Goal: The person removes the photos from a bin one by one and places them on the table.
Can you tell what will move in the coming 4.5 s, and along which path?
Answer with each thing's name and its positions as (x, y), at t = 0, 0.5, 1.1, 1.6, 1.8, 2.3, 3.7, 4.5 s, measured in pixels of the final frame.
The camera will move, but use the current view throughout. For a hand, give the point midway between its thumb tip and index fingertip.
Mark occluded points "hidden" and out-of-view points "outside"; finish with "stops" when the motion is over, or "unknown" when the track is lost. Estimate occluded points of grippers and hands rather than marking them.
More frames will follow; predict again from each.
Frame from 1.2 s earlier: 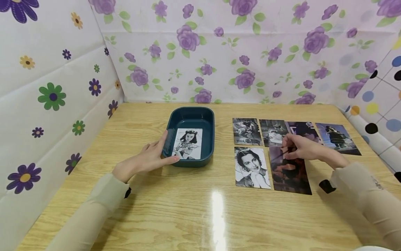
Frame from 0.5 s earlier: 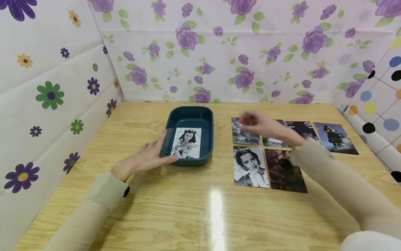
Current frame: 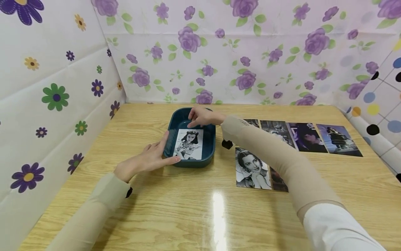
black-and-white portrait photo of a woman with long dark hair: (189, 144) (189, 144) (189, 144) (189, 144) (189, 143) (189, 143) (188, 141) (189, 136)
right hand: (187, 122) (188, 128) (188, 132) (188, 133) (188, 132) (189, 134) (188, 129) (190, 123)

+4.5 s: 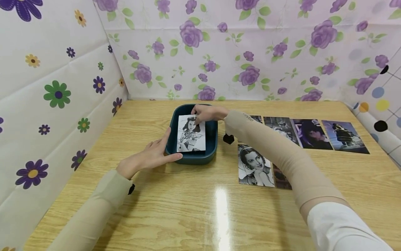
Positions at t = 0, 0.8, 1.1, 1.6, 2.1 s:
black-and-white portrait photo of a woman with long dark hair: (191, 133) (217, 117) (265, 126) (332, 167) (333, 175)
right hand: (192, 120) (220, 104) (263, 111) (319, 145) (321, 156)

